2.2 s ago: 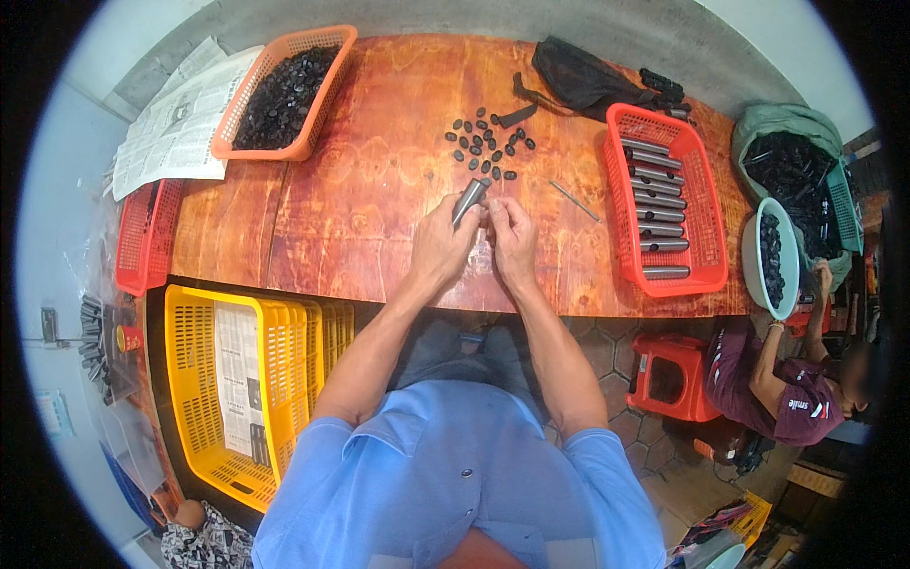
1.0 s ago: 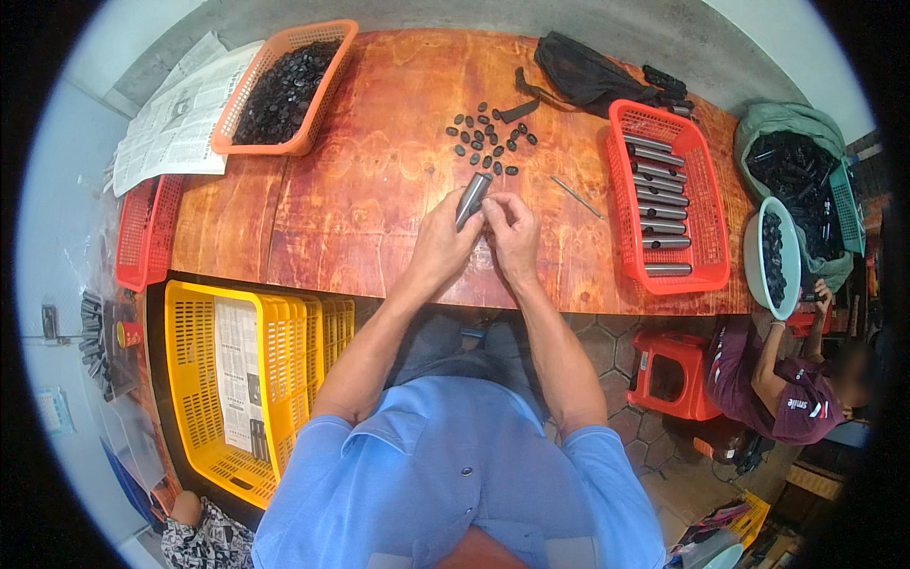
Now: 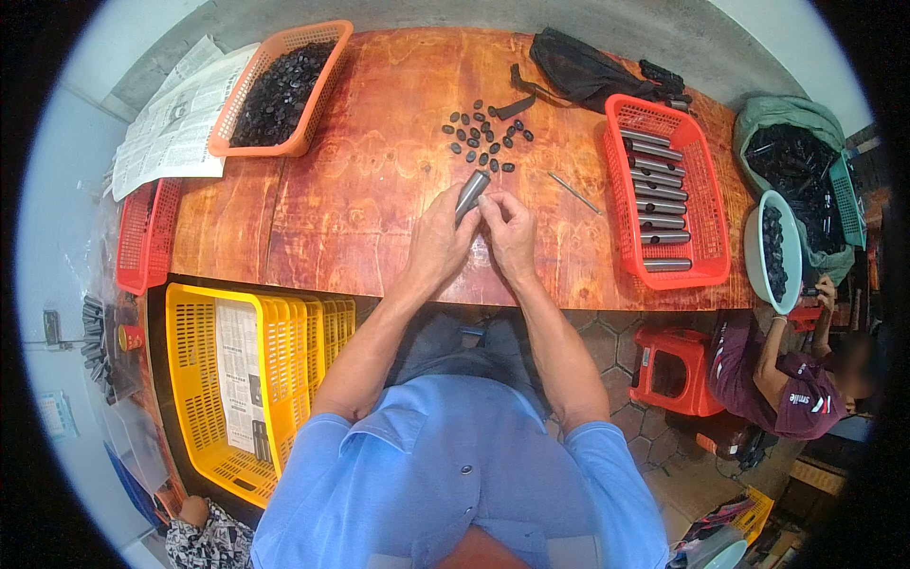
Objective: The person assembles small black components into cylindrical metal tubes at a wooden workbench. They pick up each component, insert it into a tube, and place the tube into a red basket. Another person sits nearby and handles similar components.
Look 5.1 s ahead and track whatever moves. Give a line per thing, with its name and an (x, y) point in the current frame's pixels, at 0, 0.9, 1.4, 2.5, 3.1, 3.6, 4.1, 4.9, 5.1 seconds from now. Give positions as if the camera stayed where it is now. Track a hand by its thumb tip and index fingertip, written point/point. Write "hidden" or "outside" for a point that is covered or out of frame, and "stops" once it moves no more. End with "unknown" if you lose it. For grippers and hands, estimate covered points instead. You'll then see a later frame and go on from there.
grey metal tube: (462, 211) (460, 215) (462, 217) (458, 226) (460, 222) (471, 223) (471, 227) (461, 227) (462, 226)
left hand: (474, 211)/(466, 183) (475, 214)/(471, 195) (479, 218)/(476, 200) (462, 193)/(475, 216) (473, 204)/(478, 216) (485, 220)/(470, 194) (482, 224)/(478, 201) (468, 213)/(475, 198) (469, 212)/(473, 197)
right hand: (479, 202)/(479, 207) (478, 204)/(479, 209) (486, 199)/(486, 209) (491, 194)/(489, 211) (490, 195)/(486, 208) (481, 211)/(485, 210) (501, 209)/(505, 203) (513, 218)/(520, 205) (516, 219)/(522, 207)

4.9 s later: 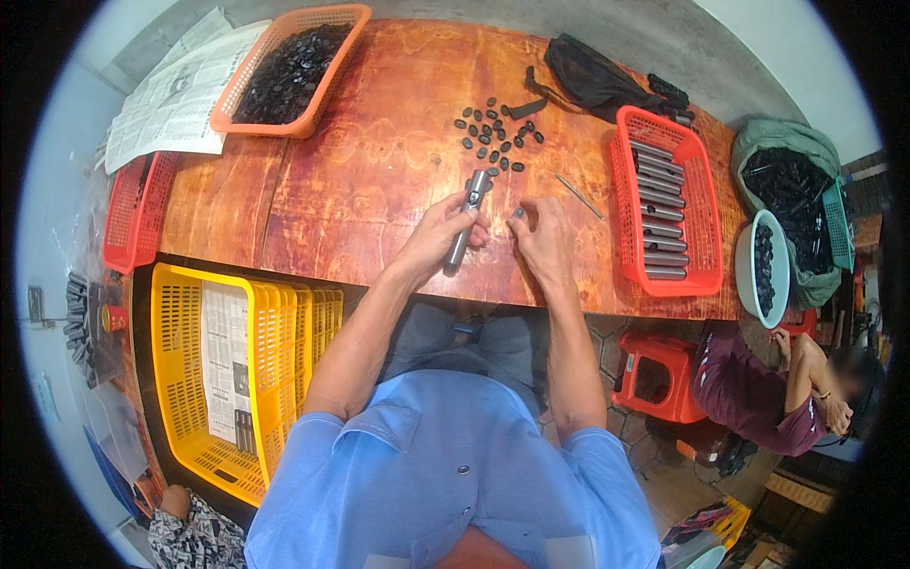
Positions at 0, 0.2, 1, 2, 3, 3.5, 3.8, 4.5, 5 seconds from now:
grey metal tube: (466, 222) (467, 222) (478, 223) (486, 226) (477, 237) (494, 228) (500, 222) (498, 231) (498, 231)
small black oval cap: (519, 212) (519, 212) (512, 213) (488, 209) (499, 216) (505, 220) (513, 221) (514, 236) hidden
left hand: (475, 209)/(481, 195) (476, 208)/(479, 194) (478, 211)/(484, 196) (490, 227)/(488, 197) (484, 204)/(496, 222) (501, 227)/(504, 222) (501, 233)/(504, 208) (498, 244)/(505, 219) (500, 242)/(503, 222)
right hand: (518, 217)/(525, 205) (520, 218)/(527, 207) (514, 223)/(520, 207) (495, 219)/(495, 202) (500, 204)/(500, 190) (524, 206)/(524, 189) (526, 215)/(522, 200) (525, 240)/(525, 223) (508, 182)/(518, 183)

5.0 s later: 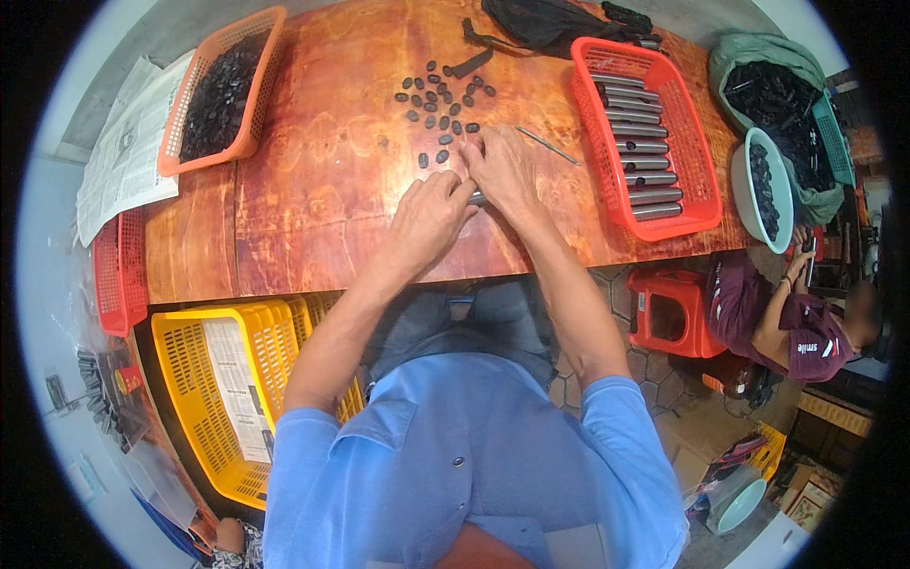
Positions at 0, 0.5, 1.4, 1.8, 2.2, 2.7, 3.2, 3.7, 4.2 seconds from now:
grey metal tube: (468, 199) (469, 205) (469, 203) (470, 205) (473, 209) (472, 218) (462, 200) (466, 205) (463, 216)
left hand: (472, 211)/(469, 189) (474, 218)/(470, 193) (475, 216)/(470, 191) (474, 220)/(468, 199) (481, 220)/(475, 199) (477, 228)/(474, 209) (476, 213)/(468, 193) (472, 215)/(468, 193) (462, 182)/(484, 194)
right hand: (467, 145)/(480, 144) (478, 147)/(490, 147) (480, 149)/(492, 146) (477, 152)/(489, 149) (489, 158)/(496, 138) (484, 162)/(496, 158) (483, 152)/(491, 141) (480, 144)/(491, 144) (508, 128)/(497, 146)

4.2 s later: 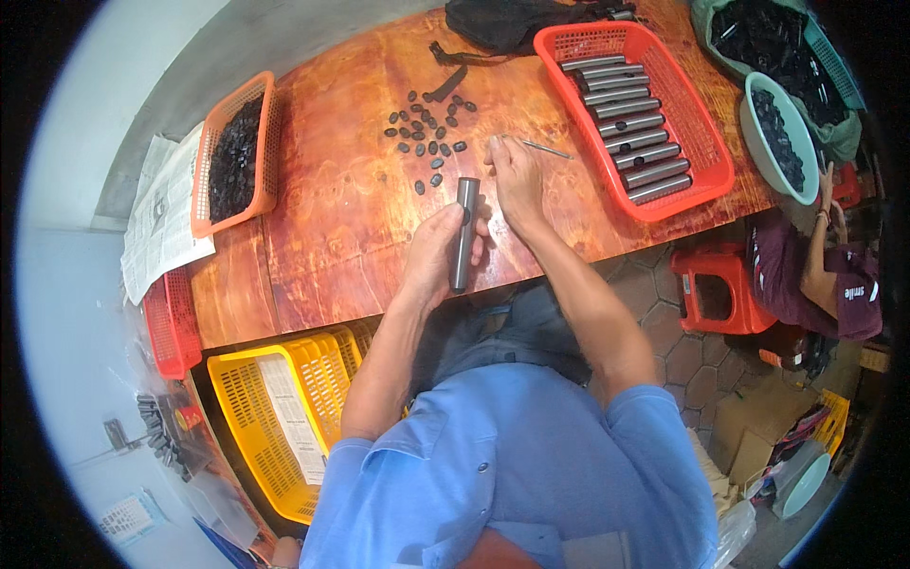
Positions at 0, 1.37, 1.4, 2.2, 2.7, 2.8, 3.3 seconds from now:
grey metal tube: (464, 233) (449, 250) (446, 250) (325, 379) (314, 464) (319, 462) (332, 460)
left hand: (455, 202)/(482, 209) (437, 236)/(462, 243) (432, 237)/(458, 244) (303, 374)/(311, 362) (315, 457)/(310, 457) (320, 457)/(316, 457) (340, 464)/(329, 458)
right hand: (494, 139)/(492, 159) (494, 125)/(500, 144) (493, 123)/(500, 142) (501, 105)/(518, 128) (530, 89)/(546, 91) (530, 86)/(545, 85) (530, 87)/(548, 81)

